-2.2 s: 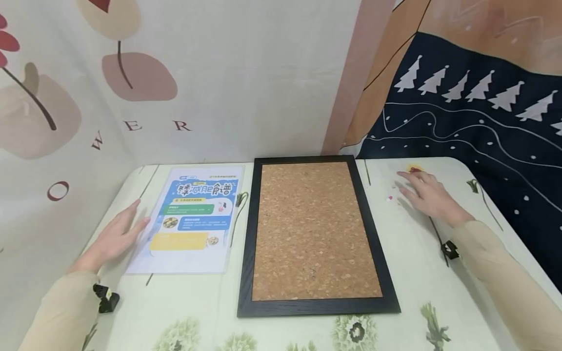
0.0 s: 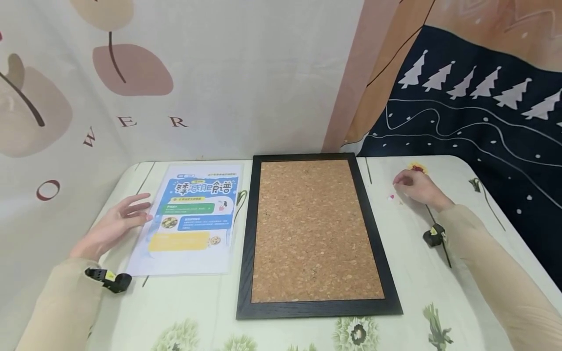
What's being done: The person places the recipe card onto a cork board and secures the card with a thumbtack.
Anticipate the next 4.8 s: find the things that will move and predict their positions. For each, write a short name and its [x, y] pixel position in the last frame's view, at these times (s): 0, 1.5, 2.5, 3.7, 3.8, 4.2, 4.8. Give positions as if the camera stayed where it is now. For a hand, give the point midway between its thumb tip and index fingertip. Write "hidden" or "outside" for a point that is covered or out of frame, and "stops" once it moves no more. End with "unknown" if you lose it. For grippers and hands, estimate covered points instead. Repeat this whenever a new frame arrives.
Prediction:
laminated recipe card: [191, 215] [175, 224] [185, 214] [244, 216] [249, 215] [270, 214] [293, 218]
pale pink thumbtack: [395, 185] [392, 181] [374, 172] [346, 175] [346, 175] [343, 173] [329, 166]
left hand: [142, 205] [124, 203] [133, 194] [194, 196] [200, 195] [221, 194] [244, 200]
right hand: [388, 185] [387, 177] [370, 168] [339, 173] [339, 173] [337, 172] [324, 166]

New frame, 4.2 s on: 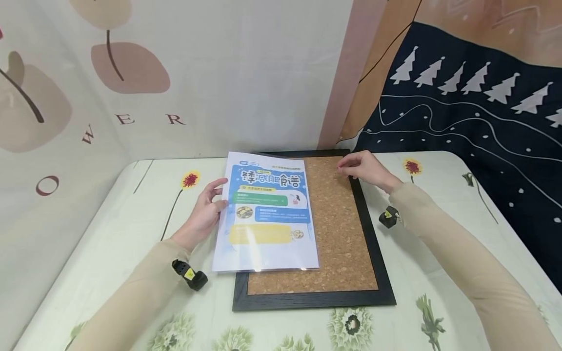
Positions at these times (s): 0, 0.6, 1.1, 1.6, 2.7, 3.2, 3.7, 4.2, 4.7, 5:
laminated recipe card: [266, 210] [289, 213] [294, 213] [302, 211] [305, 211] stops
pale pink thumbtack: [338, 169] [324, 162] [315, 160] [307, 163] [297, 160] stops
left hand: [217, 191] [240, 196] [247, 196] [256, 195] [259, 195] [259, 195] [257, 193] stops
right hand: [332, 168] [319, 162] [308, 159] [300, 164] [289, 159] stops

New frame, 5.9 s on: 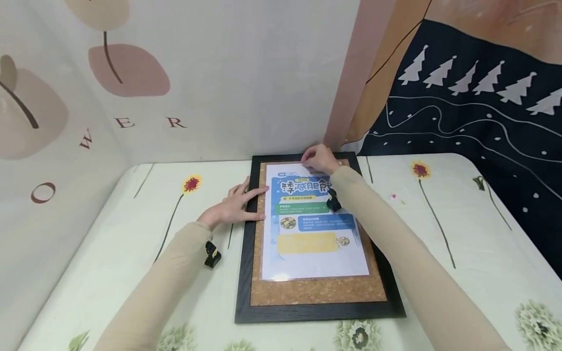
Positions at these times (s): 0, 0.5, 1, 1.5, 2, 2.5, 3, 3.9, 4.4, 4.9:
right hand: [295, 163] [295, 162] [294, 163] [293, 171] [302, 170] [325, 173] [346, 178] [384, 189] [396, 197] [394, 201]

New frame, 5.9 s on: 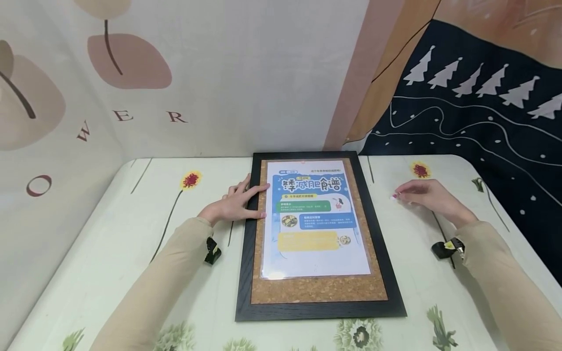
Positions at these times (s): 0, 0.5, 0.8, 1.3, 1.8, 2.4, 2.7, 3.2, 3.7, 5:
yellow thumbtack: [396, 195] [383, 188] [372, 180] [356, 178] [343, 176] [324, 181] [317, 182] [300, 187] [283, 196] [268, 207]
right hand: [391, 193] [375, 187] [364, 180] [349, 176] [335, 175] [318, 179] [309, 182] [293, 188] [276, 196] [259, 209]

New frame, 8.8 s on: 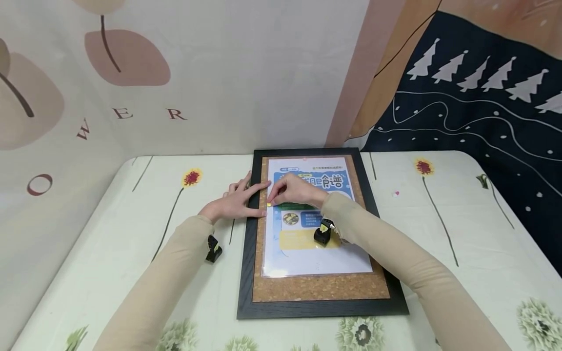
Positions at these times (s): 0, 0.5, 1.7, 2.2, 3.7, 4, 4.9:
right hand: [262, 204] [263, 205] [263, 203] [262, 201] [317, 193] [330, 191] [366, 188]

